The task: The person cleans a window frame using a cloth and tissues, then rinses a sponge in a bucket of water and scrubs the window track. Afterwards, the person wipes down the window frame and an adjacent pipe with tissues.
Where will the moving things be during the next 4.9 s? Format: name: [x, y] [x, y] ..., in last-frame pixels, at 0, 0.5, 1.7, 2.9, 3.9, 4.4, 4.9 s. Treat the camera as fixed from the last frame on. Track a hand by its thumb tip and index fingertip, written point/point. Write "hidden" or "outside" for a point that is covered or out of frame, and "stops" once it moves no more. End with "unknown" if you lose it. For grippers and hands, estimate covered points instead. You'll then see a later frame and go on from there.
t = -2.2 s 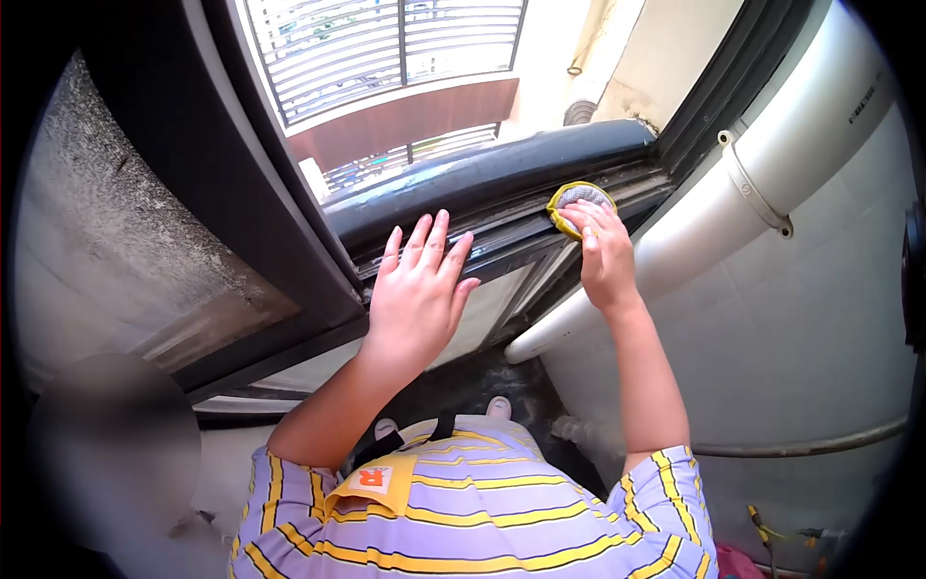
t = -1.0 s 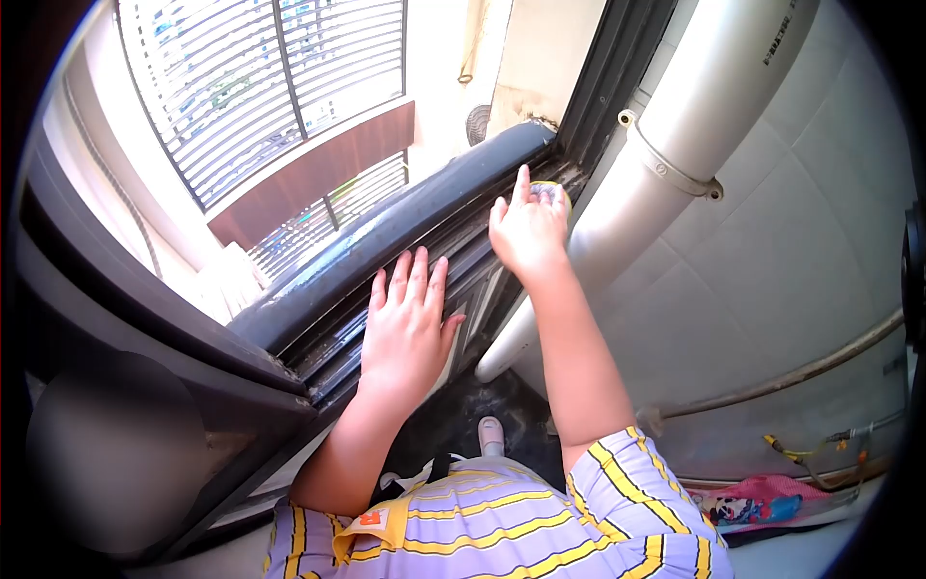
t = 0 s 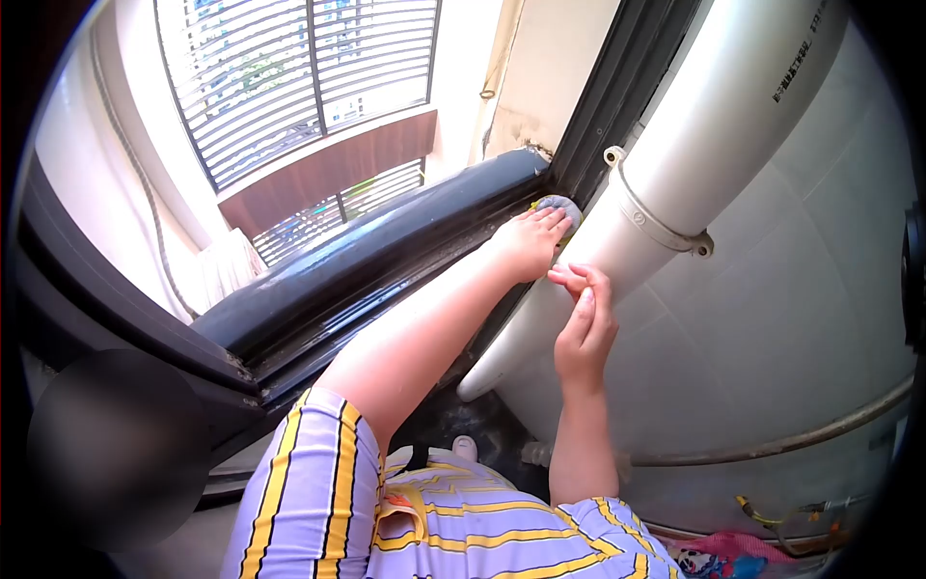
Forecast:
round yellow-edged gray sponge: [556, 213] [536, 234] [557, 212] [497, 173] [548, 193] [499, 229] [547, 191]
left hand: [558, 253]/[566, 219] [531, 262]/[539, 243] [554, 231]/[553, 198] [488, 178]/[480, 173] [556, 216]/[559, 201] [496, 256]/[497, 238] [553, 223]/[555, 206]
right hand: [581, 292]/[570, 264] [582, 280]/[588, 248] [575, 273]/[574, 245] [569, 277]/[554, 266] [568, 275]/[554, 263] [567, 273]/[554, 267] [566, 278]/[552, 271]

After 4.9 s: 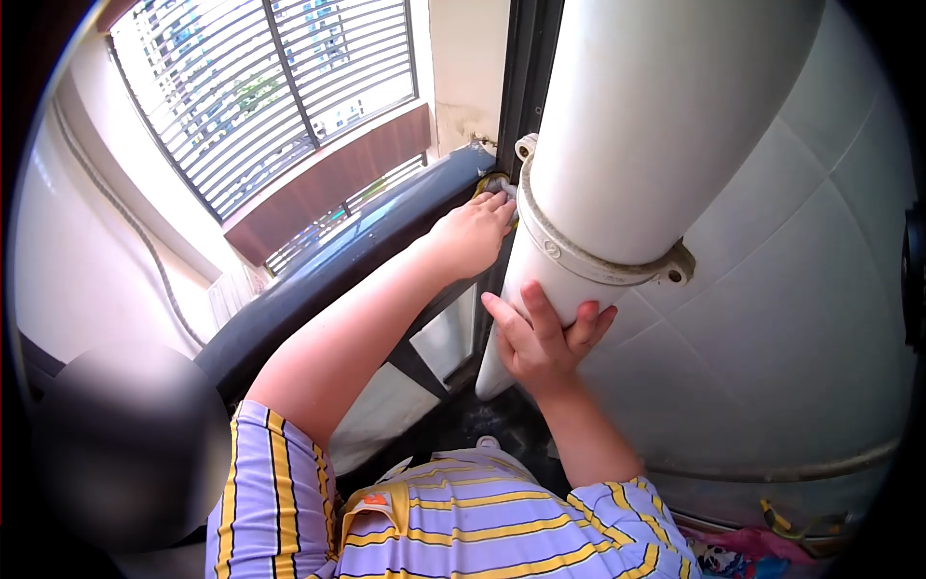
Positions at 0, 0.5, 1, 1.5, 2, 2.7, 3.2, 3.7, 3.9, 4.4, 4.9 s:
round yellow-edged gray sponge: [496, 193] [431, 256] [488, 210] [406, 272] [374, 300] [470, 225] [320, 343] [287, 440] [330, 484] [388, 517] [423, 516]
left hand: [506, 230]/[511, 208] [415, 279]/[432, 265] [471, 245]/[498, 221] [389, 305]/[415, 283] [376, 342]/[391, 316] [473, 253]/[491, 238] [306, 388]/[320, 373] [240, 469]/[247, 439] [289, 502]/[301, 478] [351, 519]/[359, 507] [363, 550]/[364, 540]
right hand: [507, 310]/[491, 302] [500, 325]/[487, 323] [510, 321]/[490, 324] [508, 316]/[487, 327] [485, 352]/[466, 366] [478, 356]/[465, 355] [410, 380]/[398, 376] [356, 418]/[337, 402] [342, 474]/[329, 460] [385, 516]/[388, 504] [417, 519]/[418, 508]

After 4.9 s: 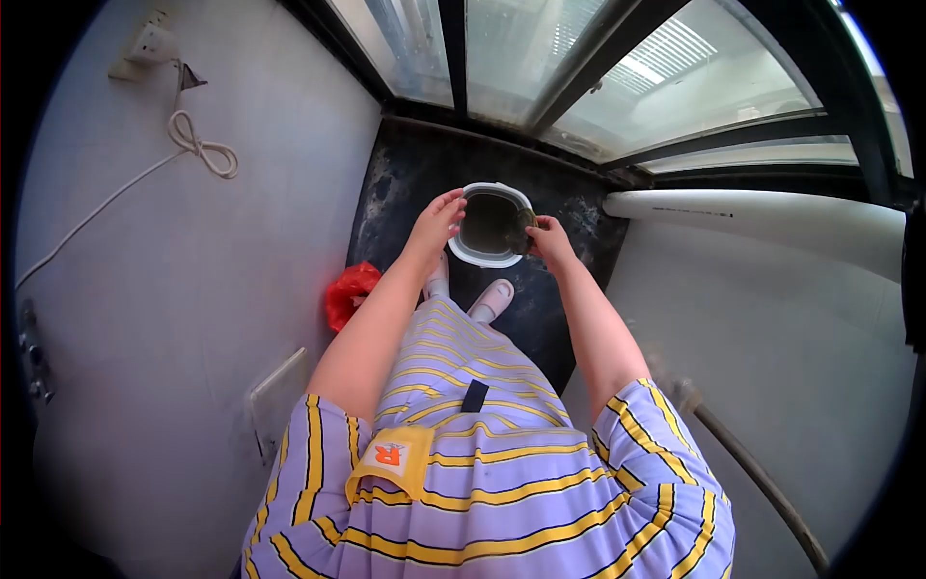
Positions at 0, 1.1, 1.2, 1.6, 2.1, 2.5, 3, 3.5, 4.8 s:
round yellow-edged gray sponge: [524, 232] [495, 218] [495, 218] [495, 218] [495, 218] [461, 198] hidden hidden hidden
white and gray bucket: [489, 224] [492, 229] [492, 228] [463, 204] [446, 193] stops
blue plastic tissue pack: hidden hidden hidden hidden hidden hidden hidden [380, 456] [445, 470]
left hand: [456, 200]/[461, 191] [456, 217]/[450, 212] [454, 215]/[449, 211] [425, 197]/[418, 195] [408, 190]/[400, 186] [413, 195]/[399, 176] [370, 259]/[367, 249] [354, 352]/[348, 345] [448, 462]/[450, 467]
right hand: [525, 228]/[531, 218] [529, 234]/[535, 229] [529, 232]/[534, 227] [503, 201]/[508, 195] [471, 179]/[465, 161] [451, 202]/[446, 189] [436, 188]/[432, 183] [378, 294]/[371, 282] [409, 453]/[405, 456]

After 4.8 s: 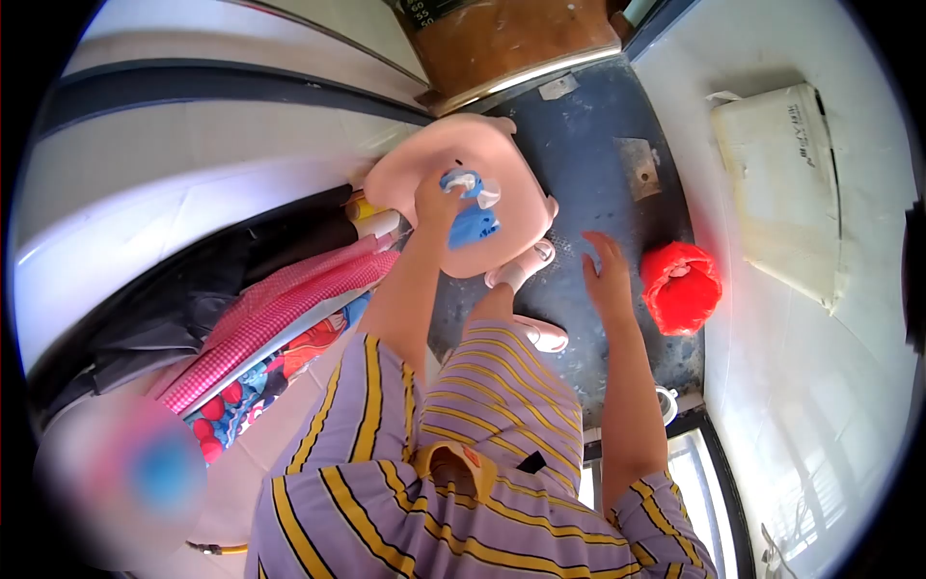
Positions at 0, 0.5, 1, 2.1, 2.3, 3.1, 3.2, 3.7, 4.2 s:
blue plastic tissue pack: [463, 188] [810, 409] outside outside outside outside outside stops
white tissue: [483, 193] [802, 420] outside outside outside outside outside outside outside
left hand: [463, 187]/[444, 167] [785, 402]/[802, 298] outside outside outside outside outside outside outside
right hand: [587, 255]/[586, 233] [800, 419]/[808, 405] outside outside outside outside outside outside outside

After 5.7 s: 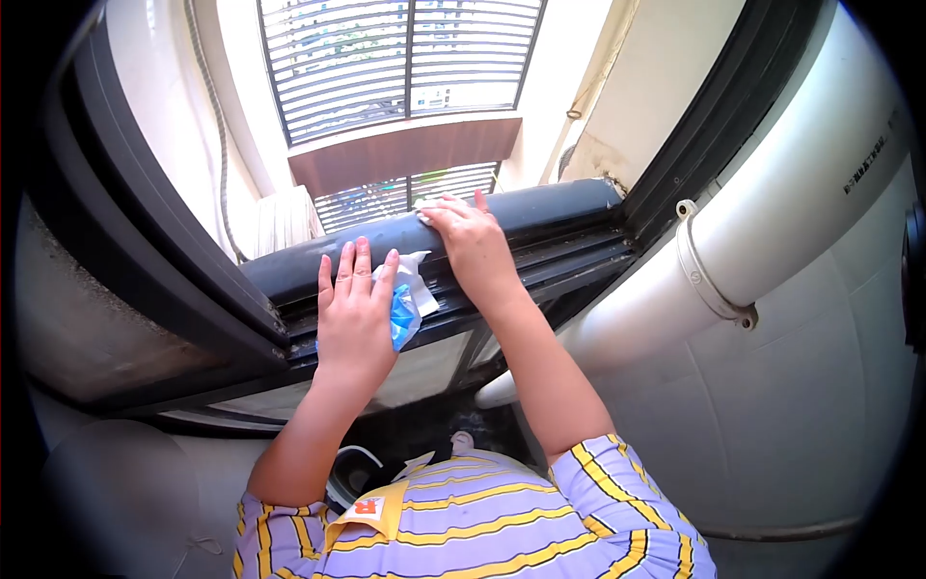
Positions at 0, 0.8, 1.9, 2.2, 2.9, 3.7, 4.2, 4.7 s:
blue plastic tissue pack: [401, 314] [374, 311] [340, 343] [334, 392] outside outside hidden hidden
white tissue: [431, 211] [428, 249] [427, 379] [390, 416] [295, 549] [294, 564] [259, 531] [324, 252]
left hand: [380, 307]/[391, 253] [378, 309]/[353, 250] [252, 300]/[307, 286] [347, 402]/[310, 336] outside outside [232, 520]/[257, 496] [371, 389]/[331, 349]
right hand: [438, 221]/[428, 213] [425, 268]/[423, 241] [401, 400]/[381, 346] [358, 386]/[355, 382] [280, 554]/[272, 548] [277, 558]/[275, 554] [277, 553]/[240, 525] [322, 245]/[320, 219]

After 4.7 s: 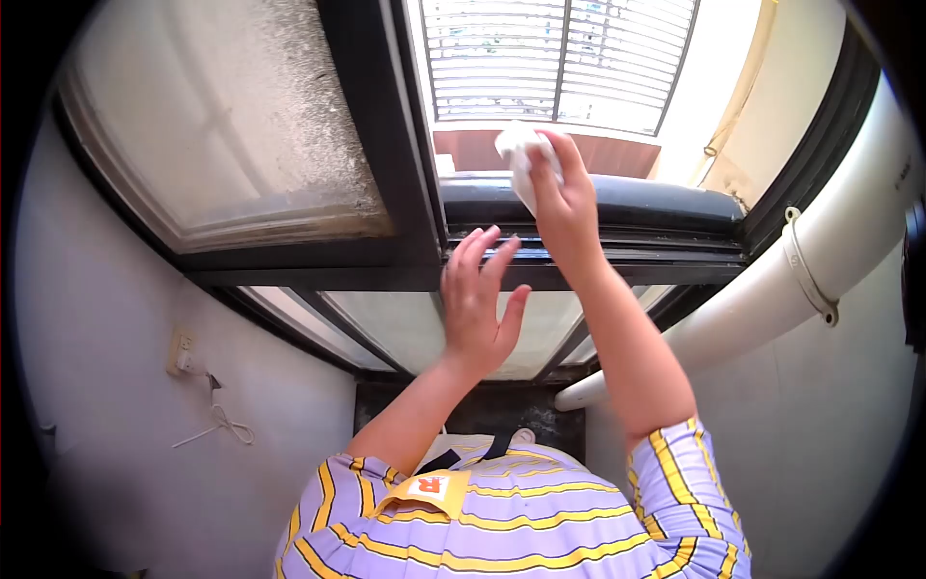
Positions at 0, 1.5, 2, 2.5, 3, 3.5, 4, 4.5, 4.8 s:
white tissue: [527, 159] [719, 186] [686, 215] [544, 214] [523, 214] [735, 221] [682, 229] [631, 224] [656, 231]
left hand: [525, 287]/[508, 236] [533, 222]/[535, 196] [526, 221]/[533, 194] [511, 277]/[513, 288] [506, 289]/[513, 297] [520, 284]/[535, 302] [528, 269]/[543, 262] [617, 244]/[625, 219] [658, 269]/[668, 251]
right hand: [530, 150]/[527, 137] [719, 179]/[719, 180] [680, 229]/[694, 231] [531, 231]/[539, 228] [522, 234]/[529, 230] [722, 233]/[727, 228] [682, 239]/[688, 238] [669, 244]/[665, 223] [699, 281]/[694, 266]

